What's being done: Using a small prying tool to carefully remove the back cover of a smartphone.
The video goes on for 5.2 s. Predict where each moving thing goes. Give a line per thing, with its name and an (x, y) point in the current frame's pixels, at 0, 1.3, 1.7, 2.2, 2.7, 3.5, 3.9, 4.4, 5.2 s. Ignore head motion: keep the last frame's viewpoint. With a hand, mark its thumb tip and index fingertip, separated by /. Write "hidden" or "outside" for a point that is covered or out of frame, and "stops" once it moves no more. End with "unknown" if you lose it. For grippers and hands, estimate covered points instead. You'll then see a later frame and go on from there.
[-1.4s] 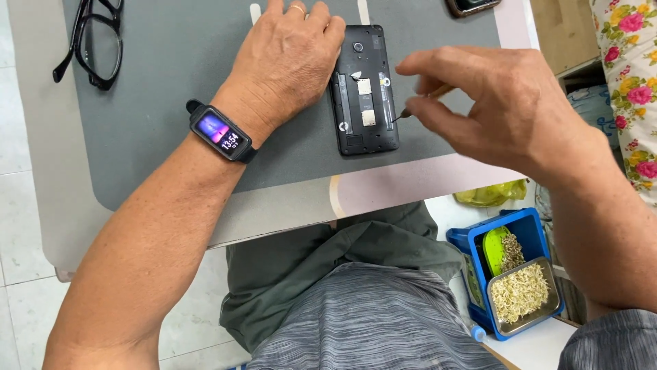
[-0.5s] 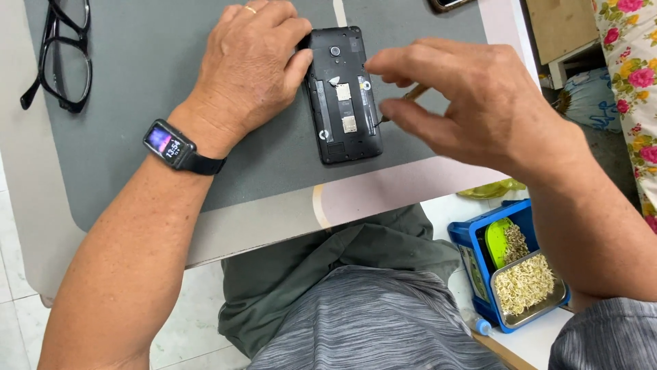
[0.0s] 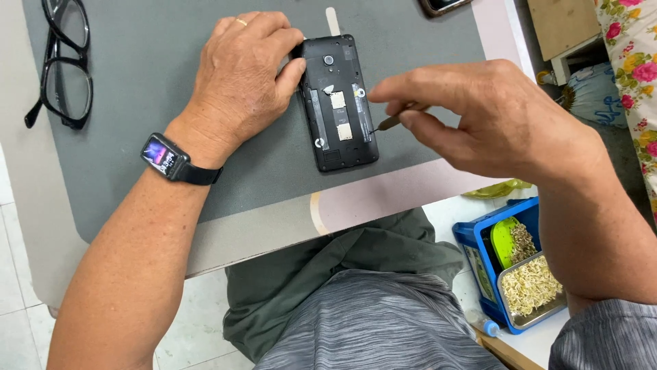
small brass-colored screwdriver: (409, 111) hidden hidden (413, 37) (399, 39) (398, 39) (398, 36) (384, 11) (393, 37)
left hand: (297, 58)/(297, 46) (295, 14)/(299, 17) (303, 15)/(301, 16) (305, 24)/(298, 30) (303, 26)/(298, 30) (319, 49)/(310, 36) (324, 58)/(318, 45) (323, 61)/(319, 38) (321, 61)/(317, 36)
right hand: (402, 109)/(376, 90) (389, 102)/(400, 94) (389, 82)/(377, 86) (409, 5)/(399, 5) (395, 8)/(382, 11) (391, 11)/(378, 9) (382, 9)/(377, 1) (366, 8)/outside (359, 25)/(359, 2)

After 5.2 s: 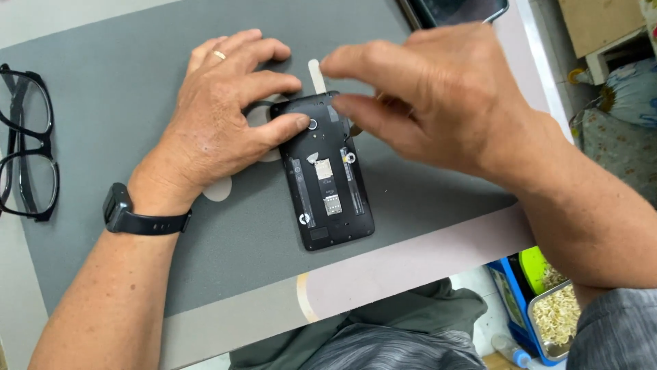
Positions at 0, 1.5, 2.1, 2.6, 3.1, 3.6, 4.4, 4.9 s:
small brass-colored screwdriver: (378, 109) (372, 103) (369, 111) (367, 119) (367, 116) (369, 113) (356, 123) (357, 126)
left hand: (303, 122)/(297, 94) (289, 97)/(286, 79) (287, 91)/(282, 84) (287, 92)/(280, 88) (291, 108)/(282, 102) (272, 102)/(287, 104) (275, 100)/(282, 96) (278, 101)/(282, 99)
right hand: (337, 96)/(333, 73) (350, 92)/(329, 61) (376, 96)/(321, 62) (359, 95)/(322, 77) (357, 111)/(319, 84) (340, 105)/(329, 73) (362, 123)/(297, 104) (367, 128)/(298, 98)

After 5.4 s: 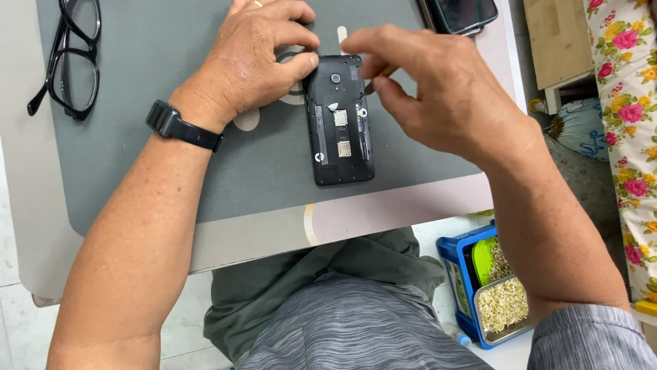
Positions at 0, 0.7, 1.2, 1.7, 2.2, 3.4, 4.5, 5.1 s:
small brass-colored screwdriver: (386, 73) (388, 75) (386, 79) (390, 71) (396, 71) (398, 64) (400, 50) (397, 52)
right hand: (384, 73)/(350, 45) (370, 59)/(367, 41) (374, 66)/(355, 49) (373, 71)/(364, 38) (380, 64)/(378, 36) (382, 64)/(364, 35) (388, 47)/(366, 17) (383, 50)/(372, 25)

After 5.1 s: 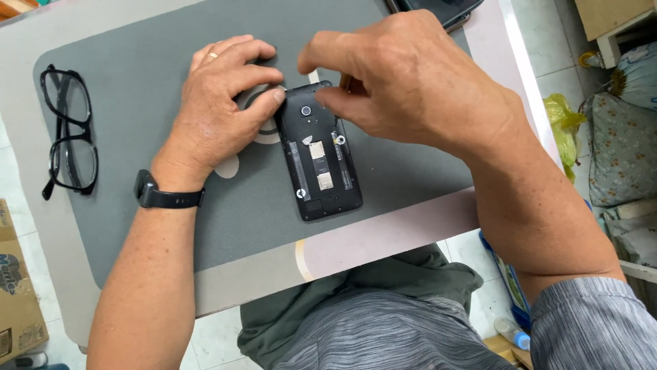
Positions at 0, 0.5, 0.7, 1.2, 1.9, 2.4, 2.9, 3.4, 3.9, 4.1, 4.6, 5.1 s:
small brass-colored screwdriver: (346, 84) (346, 82) (344, 85) (341, 87) (341, 86) (343, 86) (347, 72) (345, 49) stops
right hand: (333, 84)/(311, 65) (332, 77)/(310, 64) (338, 86)/(301, 69) (339, 86)/(296, 68) (334, 88)/(299, 69) (329, 79)/(303, 70) (340, 57)/(315, 54) (344, 32)/(321, 33) (342, 33)/(319, 36) (342, 36)/(317, 38) (340, 32)/(320, 31) (328, 33)/(318, 26)

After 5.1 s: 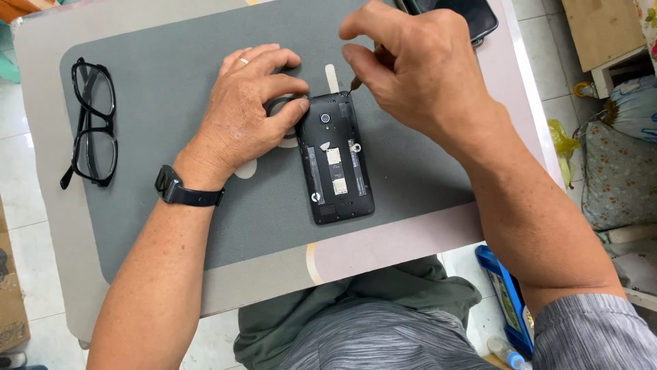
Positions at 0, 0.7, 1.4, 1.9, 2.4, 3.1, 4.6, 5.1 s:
small brass-colored screwdriver: (373, 60) (370, 56) (358, 48) (362, 51) (362, 56) (367, 52) (364, 53) (365, 59)
right hand: (359, 45)/(351, 38) (350, 53)/(335, 19) (353, 43)/(321, 21) (351, 47)/(320, 31) (353, 59)/(319, 30) (337, 53)/(337, 22) (350, 48)/(329, 26) (361, 61)/(323, 40)

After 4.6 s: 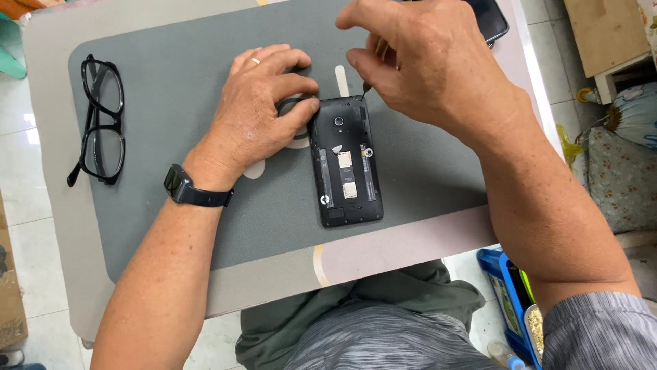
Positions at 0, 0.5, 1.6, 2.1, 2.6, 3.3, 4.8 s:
small brass-colored screwdriver: (380, 56) (381, 62) (383, 65) (386, 56) (380, 65) (387, 62) (371, 69)
left hand: (313, 100)/(313, 99) (314, 101)/(314, 98) (319, 106)/(316, 97) (319, 106)/(316, 96) (325, 107)/(318, 90) (328, 113)/(322, 90) (333, 116)/(316, 96)
right hand: (365, 50)/(346, 28) (377, 63)/(340, 42) (369, 60)/(334, 50) (379, 56)/(350, 29) (382, 65)/(344, 40) (382, 50)/(364, 40) (354, 75)/(335, 51)

